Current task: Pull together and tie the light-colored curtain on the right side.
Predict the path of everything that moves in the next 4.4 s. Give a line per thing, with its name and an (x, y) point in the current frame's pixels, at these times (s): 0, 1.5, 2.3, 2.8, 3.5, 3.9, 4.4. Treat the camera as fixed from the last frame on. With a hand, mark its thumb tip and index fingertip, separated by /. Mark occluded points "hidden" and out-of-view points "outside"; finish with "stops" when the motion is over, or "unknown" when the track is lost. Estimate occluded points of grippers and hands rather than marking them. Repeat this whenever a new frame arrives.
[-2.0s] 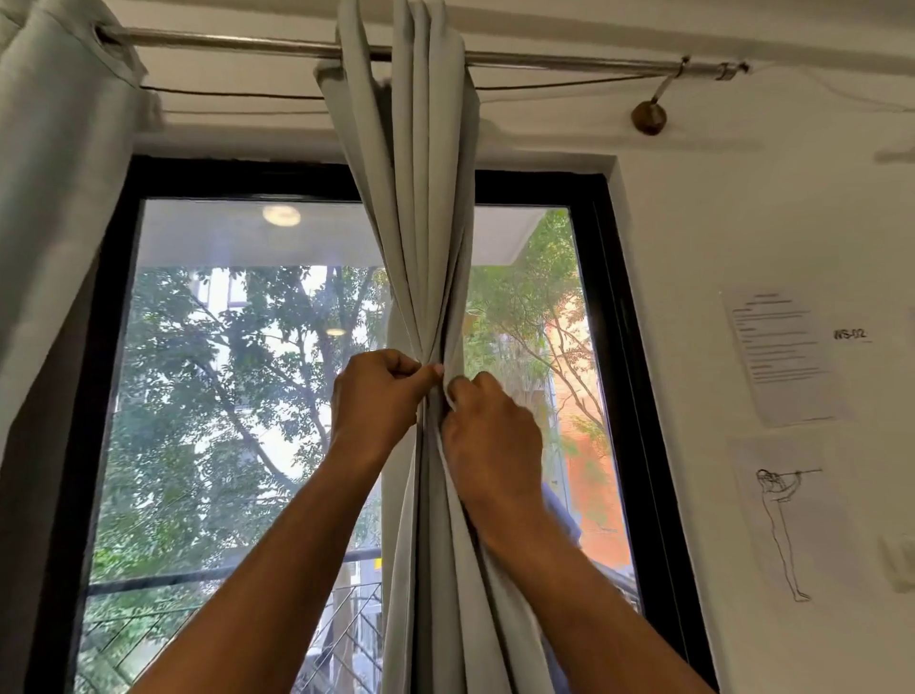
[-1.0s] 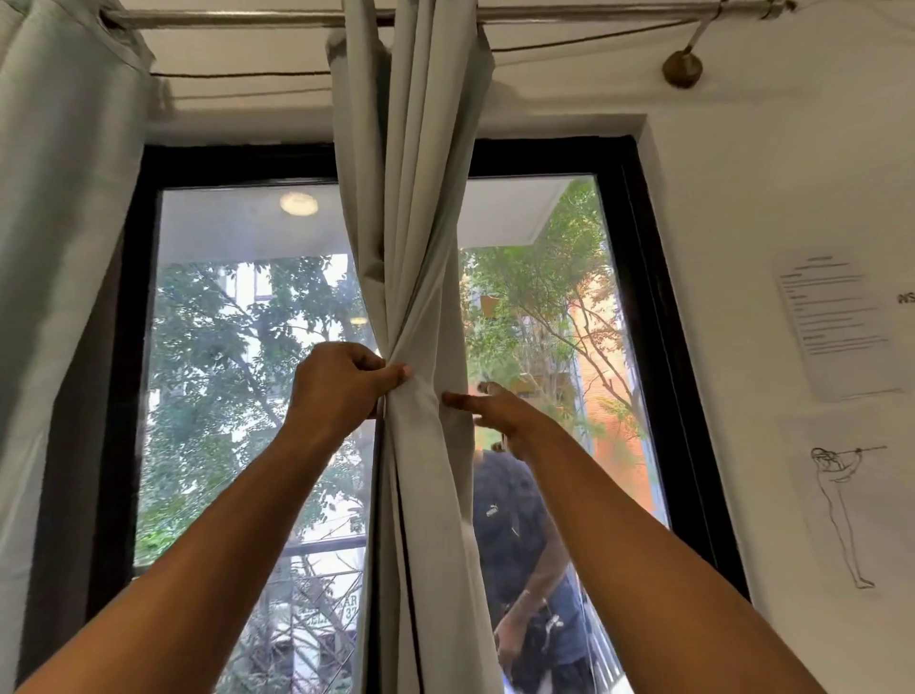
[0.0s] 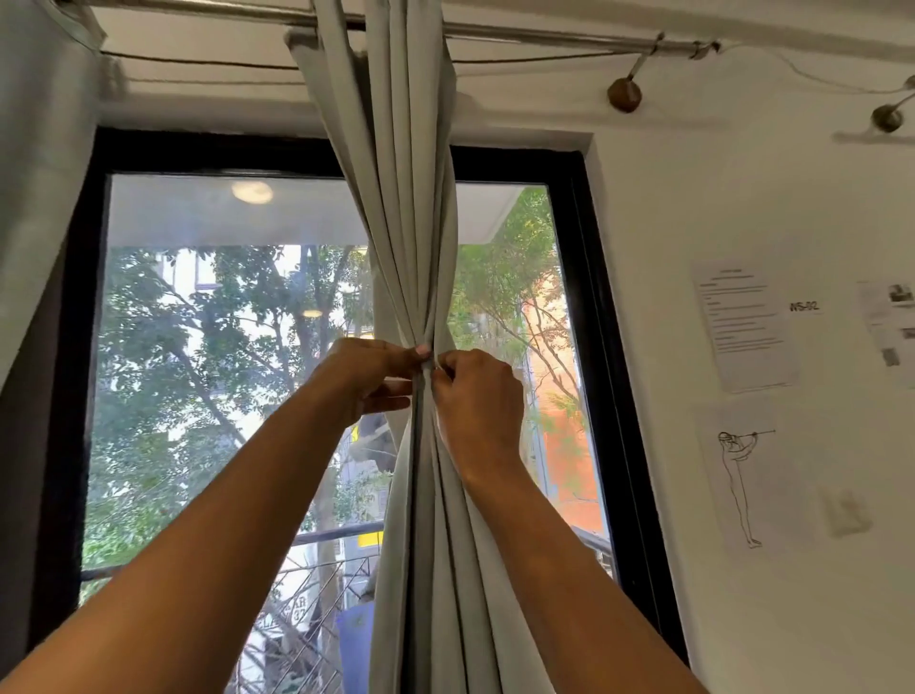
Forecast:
light grey curtain: (426, 351) (419, 367) (410, 367) (416, 374) (406, 395) (406, 418) (405, 521)
left hand: (434, 353)/(422, 365) (386, 361)/(379, 374) (403, 363)/(394, 373) (425, 362)/(409, 368) (404, 394)/(406, 379) (404, 433)/(395, 401) (421, 470)/(399, 443)
right hand: (440, 352)/(435, 361) (465, 360)/(472, 371) (429, 363)/(434, 378) (427, 370)/(423, 372) (402, 403)/(409, 394) (394, 452)/(406, 410) (401, 515)/(402, 498)

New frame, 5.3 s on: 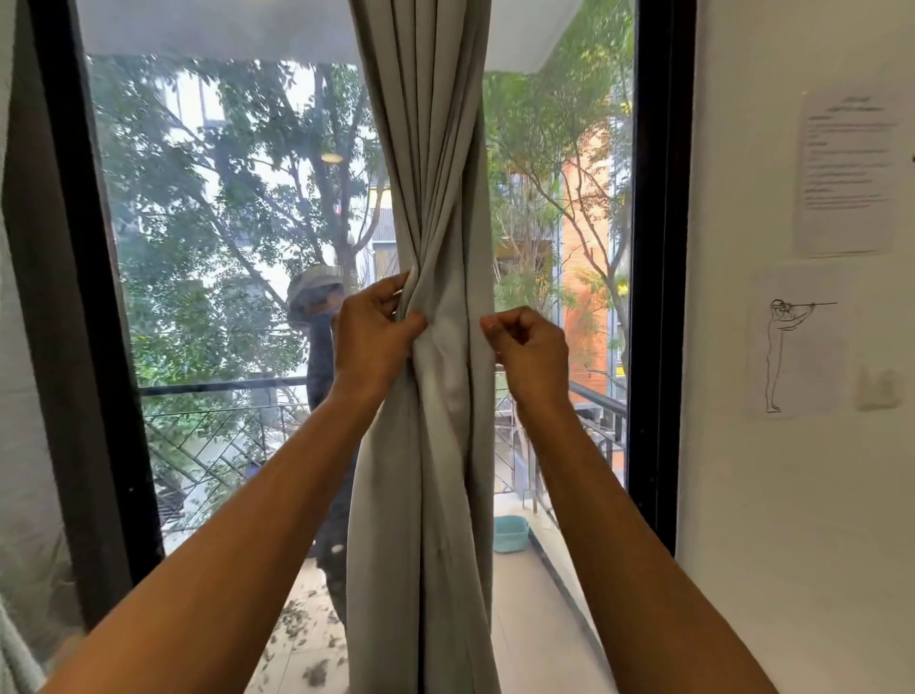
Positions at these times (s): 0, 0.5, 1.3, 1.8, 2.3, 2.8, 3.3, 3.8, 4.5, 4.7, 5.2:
light grey curtain: (440, 351) (438, 415) (434, 432) (442, 438) (436, 445) (442, 479) (422, 419) (407, 320) (391, 349) (403, 320) (416, 287)
left hand: (418, 320)/(410, 270) (429, 311)/(445, 318) (419, 408)/(437, 387) (389, 524)/(387, 487) (360, 482)/(346, 500) outside (402, 415)/(393, 369) (344, 357)/(361, 352) (266, 337)/(272, 342) (363, 353)/(341, 332) (370, 274)/(308, 208)
right hand: (483, 322)/(485, 328) (407, 367)/(442, 312) (432, 390)/(434, 386) (454, 394)/(464, 394) (440, 393)/(453, 385) (456, 388)/(465, 381) (428, 399)/(436, 387) (456, 396)/(451, 398) (476, 359)/(512, 315) (434, 347)/(487, 300) (409, 344)/(405, 321)

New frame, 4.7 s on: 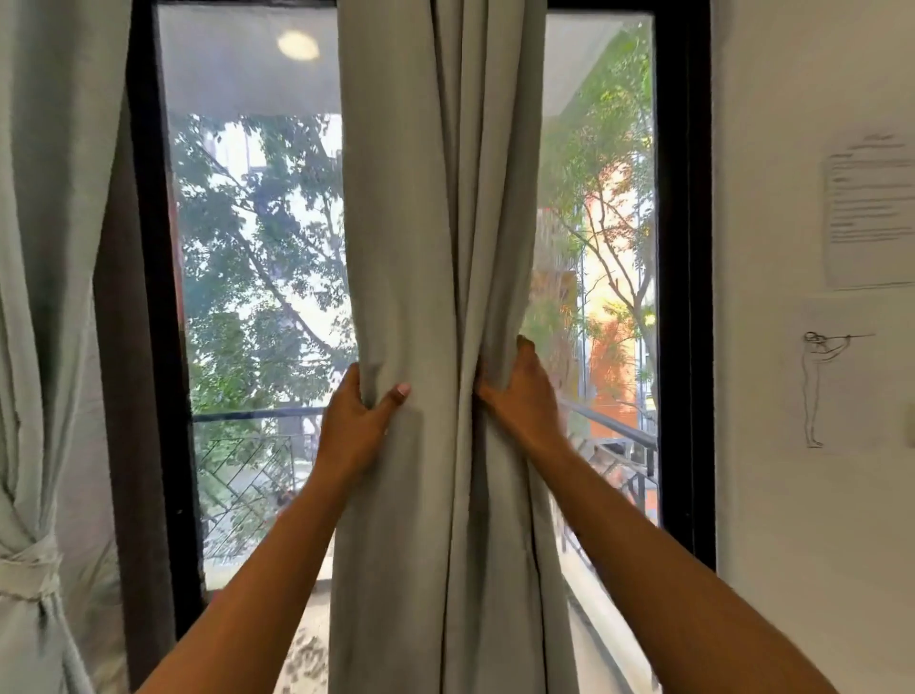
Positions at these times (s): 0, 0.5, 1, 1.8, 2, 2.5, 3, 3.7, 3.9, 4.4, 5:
light grey curtain: (440, 351) (453, 321) (477, 328) (499, 380) (488, 401) (519, 439) (480, 399) (472, 400) (462, 404) (472, 426) (480, 404)
left hand: (404, 381)/(384, 362) (412, 309)/(358, 252) (422, 328)/(407, 300) (467, 325)/(453, 329) (457, 326)/(441, 325) (484, 411)/(460, 374) (409, 386)/(418, 383) (373, 429)/(356, 388) (363, 431)/(367, 418) (392, 439)/(413, 454) (396, 443)/(398, 435)
right hand: (469, 375)/(519, 332) (446, 373)/(441, 351) (546, 321)/(570, 317) (518, 425)/(505, 424) (559, 409)/(552, 409) (563, 505)/(555, 492) (540, 398)/(580, 349) (515, 393)/(554, 345) (419, 426)/(455, 398) (396, 495)/(395, 460) (467, 434)/(516, 392)

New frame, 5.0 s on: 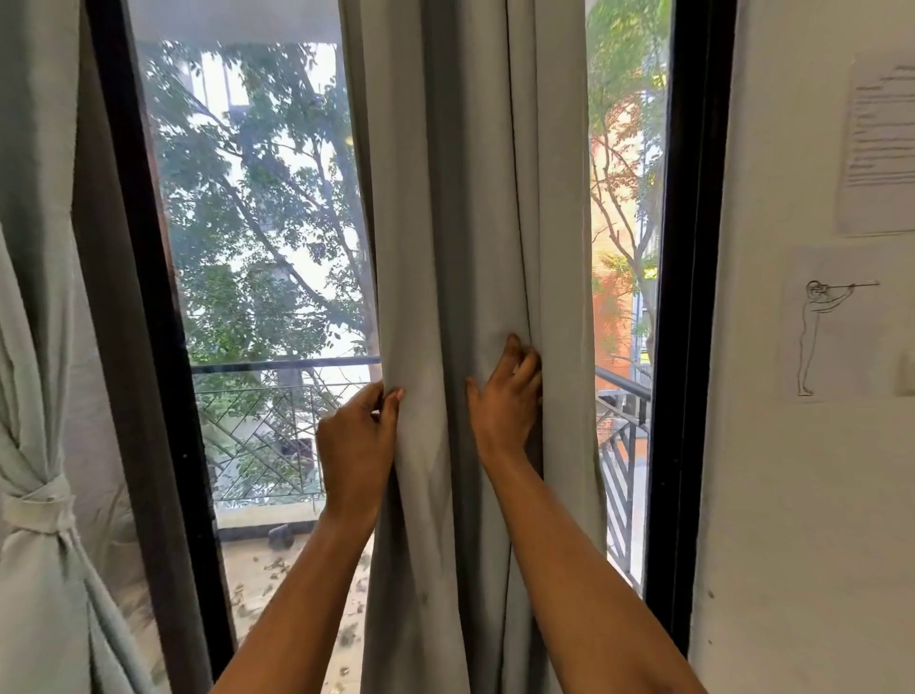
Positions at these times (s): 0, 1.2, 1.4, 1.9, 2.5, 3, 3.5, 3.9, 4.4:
light grey curtain: (479, 351) (502, 365) (510, 375) (513, 378) (488, 382) (513, 373) (525, 381) (518, 393) (527, 381)
left hand: (395, 387)/(397, 380) (448, 389)/(450, 391) (465, 387)/(479, 403) (469, 396)/(475, 403) (473, 397)/(477, 396) (475, 391)/(473, 396) (500, 393)/(510, 400) (492, 395)/(493, 400) (503, 402)/(516, 405)
right hand: (465, 381)/(515, 340) (512, 399)/(516, 389) (470, 421)/(469, 403) (566, 407)/(594, 383) (477, 432)/(469, 406) (566, 397)/(570, 396) (515, 426)/(509, 385) (557, 400)/(555, 386) (538, 382)/(540, 371)

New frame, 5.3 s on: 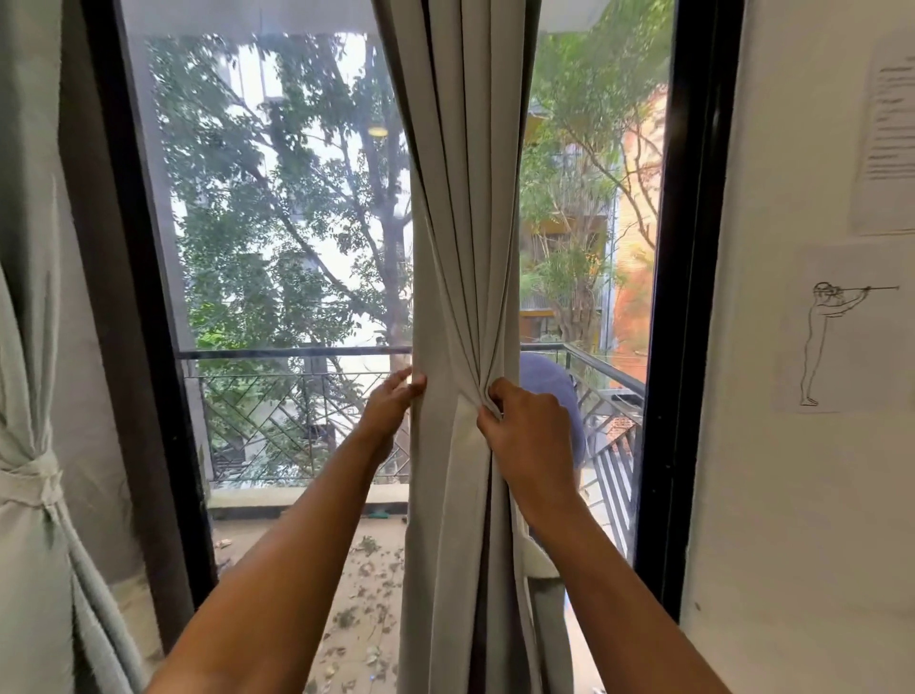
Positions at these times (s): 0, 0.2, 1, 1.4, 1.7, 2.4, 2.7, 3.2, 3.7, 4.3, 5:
light grey curtain: (467, 358) (452, 360) (465, 376) (505, 359) (537, 355) (459, 384) (454, 378) (467, 360) (475, 359) (481, 374) (485, 400)
left hand: (429, 382)/(426, 376) (390, 388)/(387, 395) (457, 442)/(466, 411) (471, 353)/(472, 335) (512, 384)/(524, 381) (448, 415)/(442, 400) (438, 418)/(448, 399) (437, 358)/(452, 360) (443, 404)/(446, 401) (466, 406)/(473, 402) (490, 421)/(492, 433)
right hand: (485, 403)/(493, 411) (487, 398)/(489, 405) (449, 400)/(465, 430) (510, 403)/(525, 424) (540, 402)/(555, 421) (467, 397)/(478, 419) (458, 405)/(461, 421) (464, 412)/(477, 430) (488, 407)/(501, 423) (472, 404)/(483, 412) (504, 438)/(487, 415)

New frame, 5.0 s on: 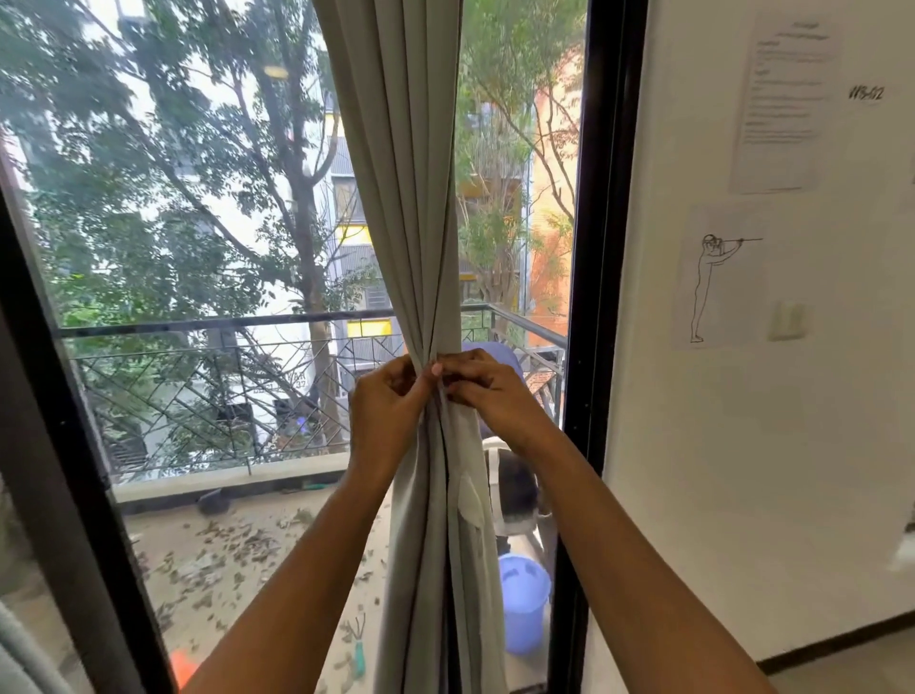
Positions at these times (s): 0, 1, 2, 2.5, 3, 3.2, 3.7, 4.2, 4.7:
light grey curtain: (430, 346) (450, 392) (423, 405) (405, 410) (423, 391) (422, 396) (421, 398) (424, 394) (440, 393)
left hand: (436, 366)/(440, 377) (443, 403)/(427, 402) (418, 397)/(401, 392) (408, 415)/(390, 407) (424, 413)/(395, 413) (422, 379)/(411, 412) (369, 351)/(402, 413) (456, 527)/(469, 488) (412, 504)/(414, 490)
right hand: (451, 382)/(432, 361) (448, 519)/(464, 489) (416, 545)/(432, 516) (444, 441)/(466, 399) (391, 437)/(426, 427) (392, 422)/(424, 422) (394, 413)/(422, 405) (407, 404)/(425, 406) (420, 408)/(440, 400)

